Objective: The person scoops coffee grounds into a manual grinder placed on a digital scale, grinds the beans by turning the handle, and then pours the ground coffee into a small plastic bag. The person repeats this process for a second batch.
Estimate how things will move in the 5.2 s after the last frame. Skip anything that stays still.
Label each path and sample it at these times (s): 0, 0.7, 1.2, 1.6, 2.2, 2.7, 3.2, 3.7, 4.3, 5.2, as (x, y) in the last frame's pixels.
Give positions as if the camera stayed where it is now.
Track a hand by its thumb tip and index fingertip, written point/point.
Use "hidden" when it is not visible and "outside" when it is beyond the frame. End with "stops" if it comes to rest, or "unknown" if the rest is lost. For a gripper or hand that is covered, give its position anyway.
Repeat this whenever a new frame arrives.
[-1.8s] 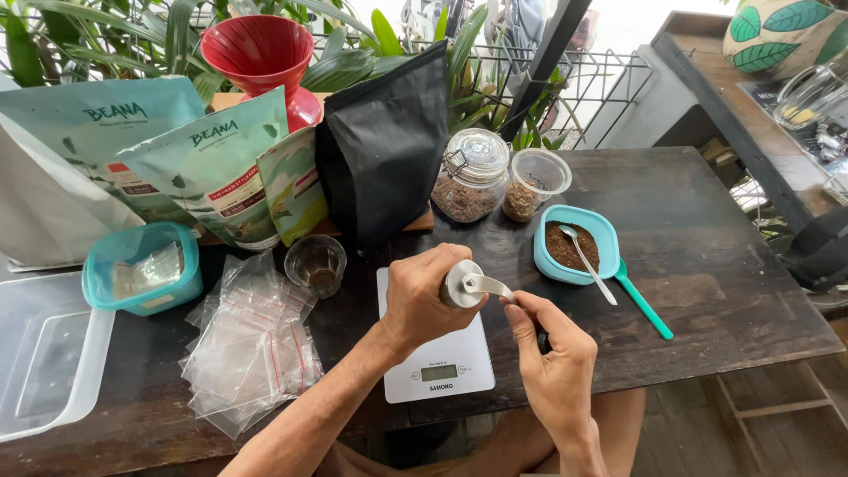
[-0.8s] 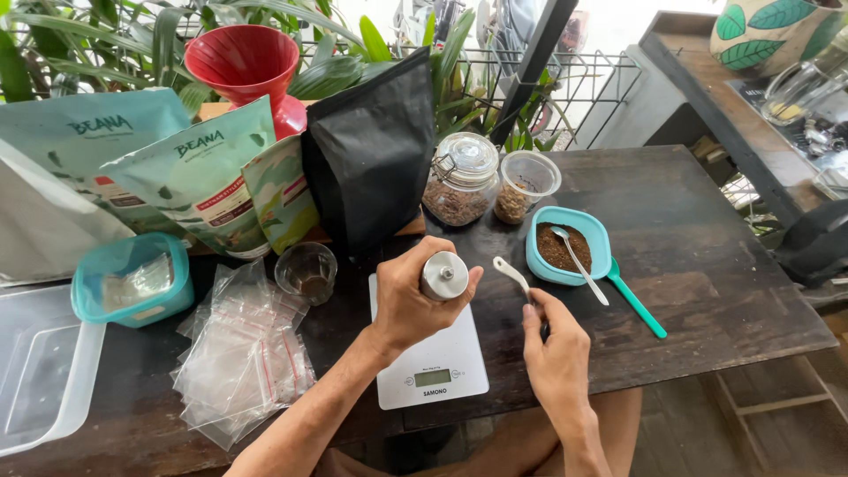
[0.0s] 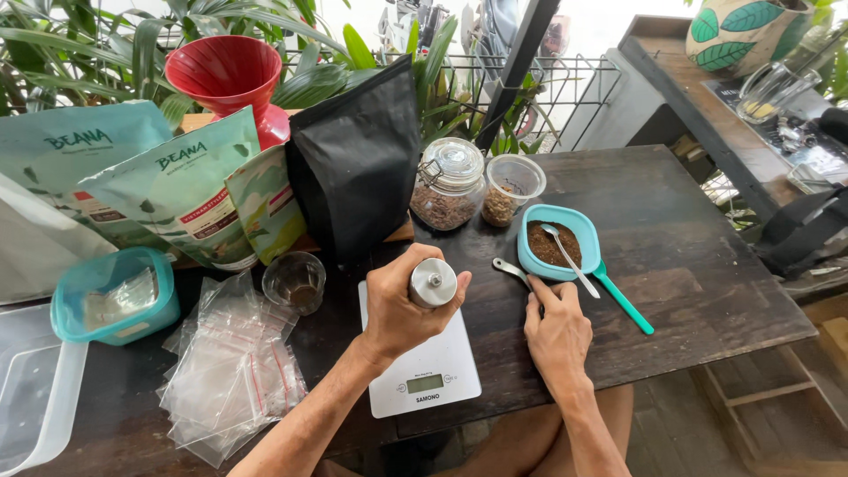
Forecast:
grinder crank handle with black knob: (521, 276) (535, 273) (549, 271) stops
steel grinder upper body: (432, 284) (425, 275) (406, 264) (409, 280) (410, 284) (411, 281) (405, 285) (407, 284) (399, 279) (394, 279)
left hand: (466, 277)/(443, 273) (470, 276)/(446, 268) (456, 263)/(437, 254) (451, 265)/(439, 264) (451, 272)/(441, 276) (457, 272)/(447, 277) (456, 270)/(446, 274) (448, 269)/(438, 272) stops
right hand: (535, 296)/(530, 280) (475, 314)/(497, 245) (398, 320)/(400, 296) (403, 310)/(404, 282) (406, 319)/(425, 311) (397, 330)/(425, 314) (395, 321)/(417, 306) (392, 328)/(411, 312) (392, 320)/(403, 301) (387, 312)/(401, 291)

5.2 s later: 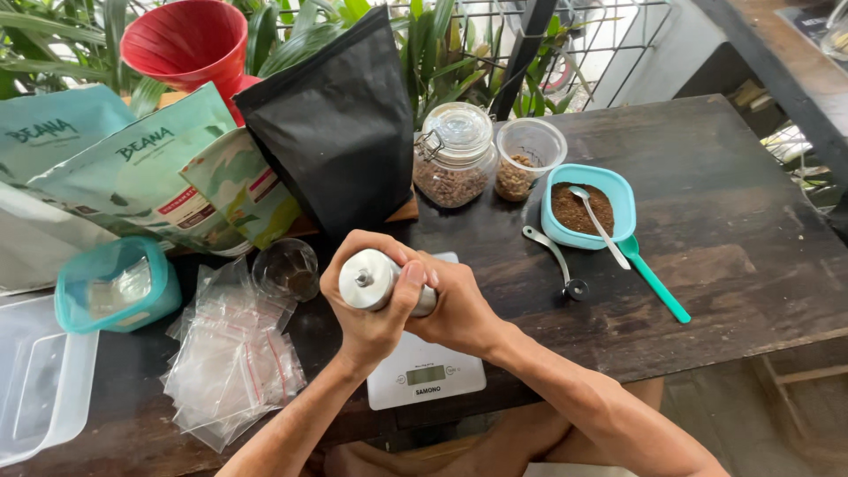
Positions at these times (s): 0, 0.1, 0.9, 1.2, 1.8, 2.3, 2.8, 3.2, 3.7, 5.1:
steel grinder upper body: (370, 281) (366, 282) (383, 226) (385, 213) (505, 244) (522, 256) (527, 237) stops
steel grinder catch cup: (421, 299) (420, 302) (429, 281) (480, 250) (607, 247) (603, 248) (575, 255) (521, 266) (541, 266) (470, 252)
small clear zip bag (coffee sample): hidden hidden hidden hidden hidden hidden hidden (220, 361) (235, 356) (400, 297)
left hand: (427, 262)/(413, 267) (424, 259)/(412, 264) (345, 223)/(392, 206) (362, 206)/(384, 212) (545, 241)/(486, 205) (557, 256)/(512, 224) (348, 313)/(332, 322) (244, 347)/(217, 338) (222, 337)/(212, 333) (429, 270)/(410, 265)
right hand: (371, 310)/(387, 288) (375, 311)/(390, 288) (415, 310)/(411, 287) (458, 283)/(457, 248) (571, 250)/(595, 231) (565, 250)/(597, 234) (547, 267)/(569, 235) (491, 282)/(513, 258) (505, 277)/(535, 250) (413, 276)/(434, 251)

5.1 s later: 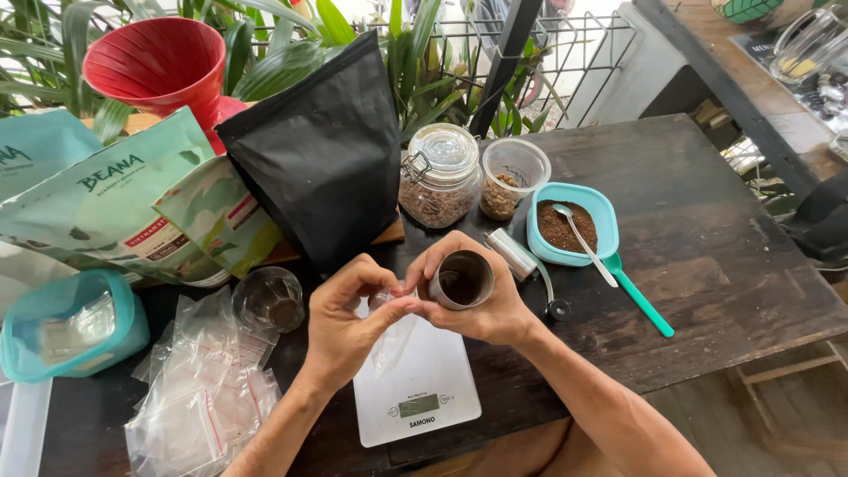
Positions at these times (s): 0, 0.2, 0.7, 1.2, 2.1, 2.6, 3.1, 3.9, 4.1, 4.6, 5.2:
steel grinder catch cup: (462, 280) (465, 276) (463, 293) (467, 289) (461, 296) (450, 297) (458, 284) (432, 263) (429, 258) stops
small clear zip bag (coffee sample): (391, 329) (399, 327) (414, 357) (421, 330) (407, 305) (396, 306) (394, 300) (389, 294) (383, 294) (377, 301) (371, 302)
left hand: (420, 298)/(399, 293) (410, 297)/(408, 301) (416, 340)/(410, 328) (425, 330)/(410, 304) (427, 310)/(415, 265) (424, 316)/(418, 279) (423, 315)/(416, 276) (420, 310)/(403, 259) (418, 307)/(398, 256) (416, 304)/(389, 256) (418, 303)/(390, 253)
right hand: (404, 306)/(425, 279) (411, 306)/(426, 279) (415, 332)/(426, 300) (418, 319)/(427, 292) (424, 306)/(420, 289) (423, 312)/(409, 293) (431, 314)/(425, 270) (451, 269)/(425, 239) (444, 266)/(445, 205) (441, 264)/(448, 206) (439, 264)/(444, 214)

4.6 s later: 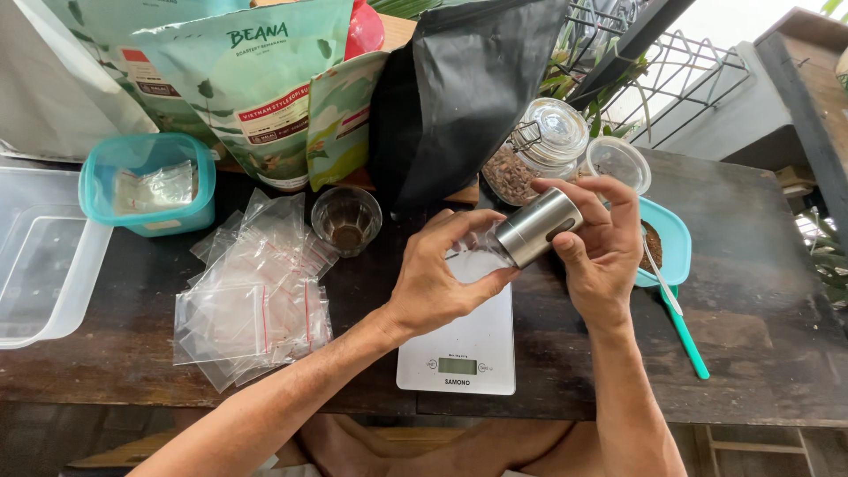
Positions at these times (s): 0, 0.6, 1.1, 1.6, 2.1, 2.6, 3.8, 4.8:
right hand: (561, 240)/(578, 185) (561, 239)/(571, 192) (560, 242)/(574, 192) (559, 243)/(575, 193) (557, 244)/(581, 195) (563, 246)/(581, 206) (561, 248)/(588, 200) (561, 253)/(593, 199)

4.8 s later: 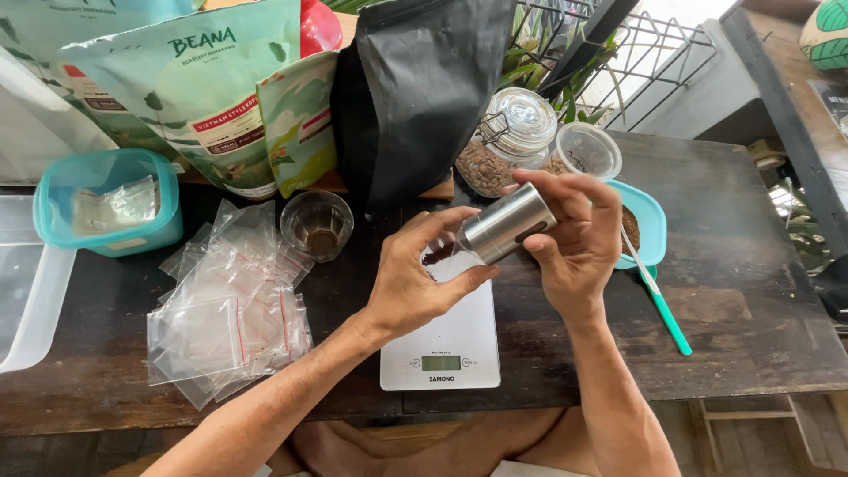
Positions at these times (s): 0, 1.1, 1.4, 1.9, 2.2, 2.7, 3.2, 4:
steel grinder catch cup: (507, 224) (507, 227) (505, 230) (506, 229) (505, 230) (503, 228) (508, 228) (531, 219)
right hand: (526, 243)/(555, 187) (524, 248)/(558, 180) (521, 250)/(543, 190) (521, 250)/(561, 184) (518, 252)/(544, 192) (519, 249)/(548, 183) (519, 249)/(534, 188) (513, 249)/(534, 186)

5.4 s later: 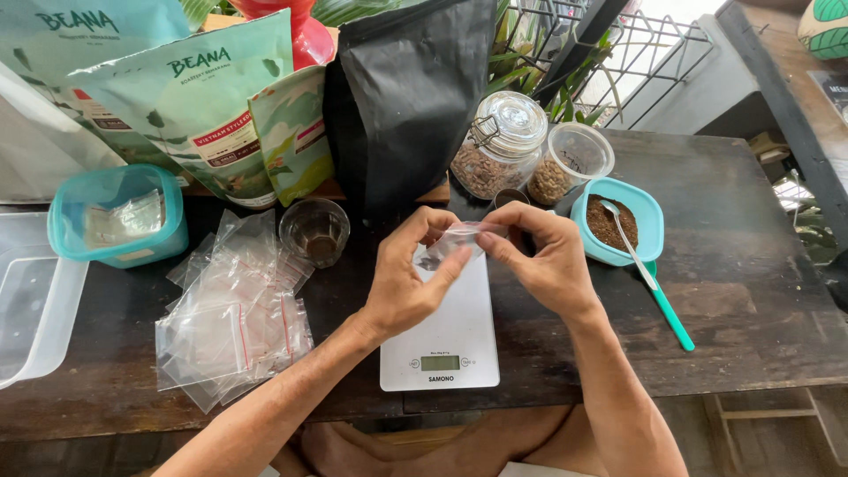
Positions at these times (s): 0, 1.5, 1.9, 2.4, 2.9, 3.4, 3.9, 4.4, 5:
small clear zip bag (coffee sample): (450, 248) (287, 313) outside (11, 229) (36, 227) stops
small clear zip bag (empty): hidden hidden hidden hidden hidden (204, 313) (190, 317) (340, 321) (348, 320)
left hand: (471, 250)/(462, 232) outside (28, 334)/outside (14, 335)/outside (166, 334)/(125, 309) (239, 311)/(225, 304) (220, 303)/(205, 299) (334, 291)/(319, 301) (511, 257)/(485, 210)
right hand: (476, 239)/(478, 234) (300, 316)/(296, 300) outside (15, 206)/outside (240, 269)/(218, 263) (436, 262)/(425, 249) (444, 242)/(433, 231) (469, 209)/(465, 203) (549, 208)/(557, 196)

